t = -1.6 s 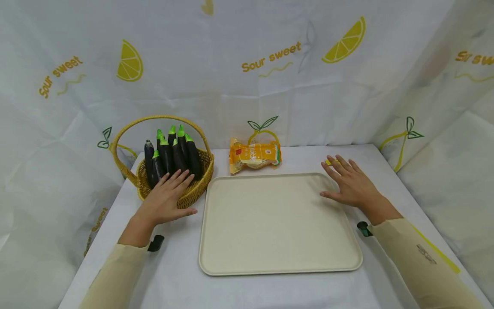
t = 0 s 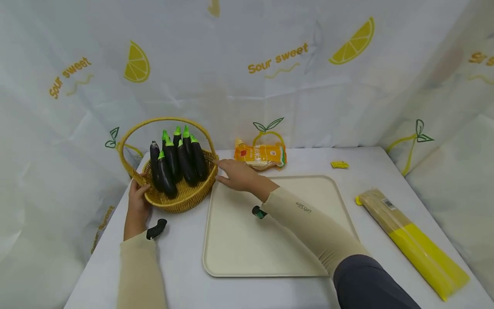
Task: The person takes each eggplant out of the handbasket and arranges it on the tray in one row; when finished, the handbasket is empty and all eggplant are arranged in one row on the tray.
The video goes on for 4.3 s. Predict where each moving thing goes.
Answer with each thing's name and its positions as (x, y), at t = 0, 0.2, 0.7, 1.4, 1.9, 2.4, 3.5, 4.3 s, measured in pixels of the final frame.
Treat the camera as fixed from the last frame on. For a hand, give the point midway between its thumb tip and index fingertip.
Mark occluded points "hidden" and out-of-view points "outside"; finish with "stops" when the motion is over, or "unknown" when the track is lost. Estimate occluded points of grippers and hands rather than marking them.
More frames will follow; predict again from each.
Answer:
dark eggplant with green stem: (199, 159) (199, 159) (196, 156) (192, 152) (199, 166) (228, 189) (218, 206) (217, 207)
right hand: (220, 170) (205, 165) (199, 155) (202, 152) (204, 160) (232, 182) (226, 186) (190, 163)

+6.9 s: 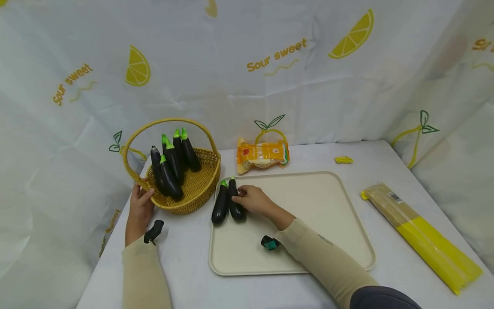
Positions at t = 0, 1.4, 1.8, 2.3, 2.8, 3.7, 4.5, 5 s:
dark eggplant with green stem: (170, 179) (170, 179) (170, 179) (170, 179) (170, 179) (167, 179) (205, 174) (244, 185)
right hand: (241, 195) (248, 197) (238, 189) (240, 194) (224, 178) (176, 182) (212, 176) (252, 185)

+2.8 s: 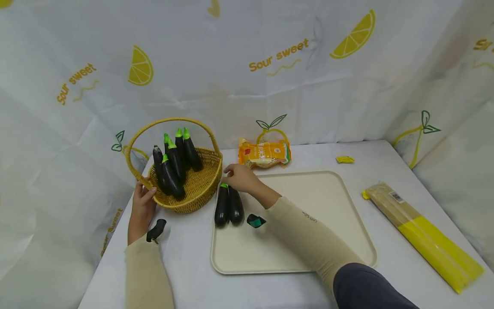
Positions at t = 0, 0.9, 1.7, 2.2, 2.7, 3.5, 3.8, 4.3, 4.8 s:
dark eggplant with green stem: (172, 179) (169, 178) (207, 174) (246, 184) (254, 201) (260, 198) (256, 198) (248, 202) (249, 203)
right hand: (226, 177) (178, 181) (214, 175) (254, 184) (266, 191) (262, 188) (259, 191) (255, 194) (254, 193)

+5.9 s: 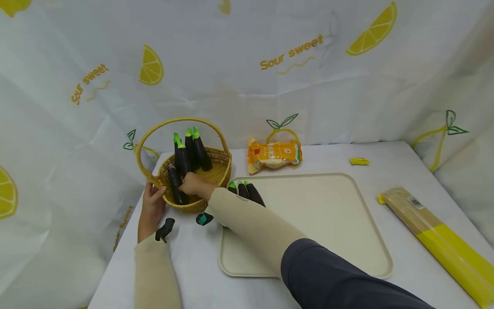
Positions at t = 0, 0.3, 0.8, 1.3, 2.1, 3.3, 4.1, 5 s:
purple eggplant with pale stem: (177, 185) (176, 184) (173, 185) (192, 172) (261, 182) (271, 205) stops
right hand: (186, 190) (184, 188) (182, 188) (198, 173) (266, 184) (278, 193) (198, 167) (191, 166)

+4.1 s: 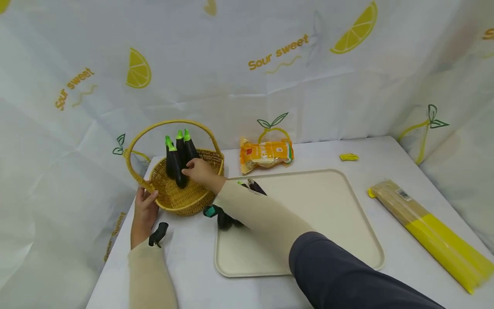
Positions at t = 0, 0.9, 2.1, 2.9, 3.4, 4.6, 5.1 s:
dark eggplant with green stem: (178, 166) (174, 167) (244, 172) (272, 187) (284, 202) (274, 200) (274, 200)
right hand: (190, 169) (183, 169) (250, 173) (276, 183) (288, 197) (249, 175) (199, 158)

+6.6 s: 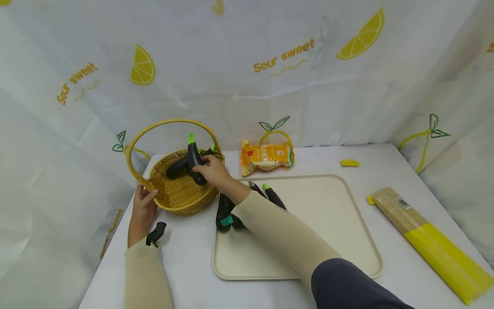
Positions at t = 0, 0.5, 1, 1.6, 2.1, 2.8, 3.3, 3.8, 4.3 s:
dark eggplant with green stem: (195, 161) (228, 172) (267, 184) (293, 201) (290, 205) stops
dark eggplant with green stem: (206, 154) (206, 154) (206, 154) (206, 154) (206, 154) (206, 154) (196, 163) (185, 170) (177, 174)
right hand: (202, 163) (236, 176) (279, 184) (306, 197) (304, 199) (260, 176) (206, 160) (200, 162) (192, 166)

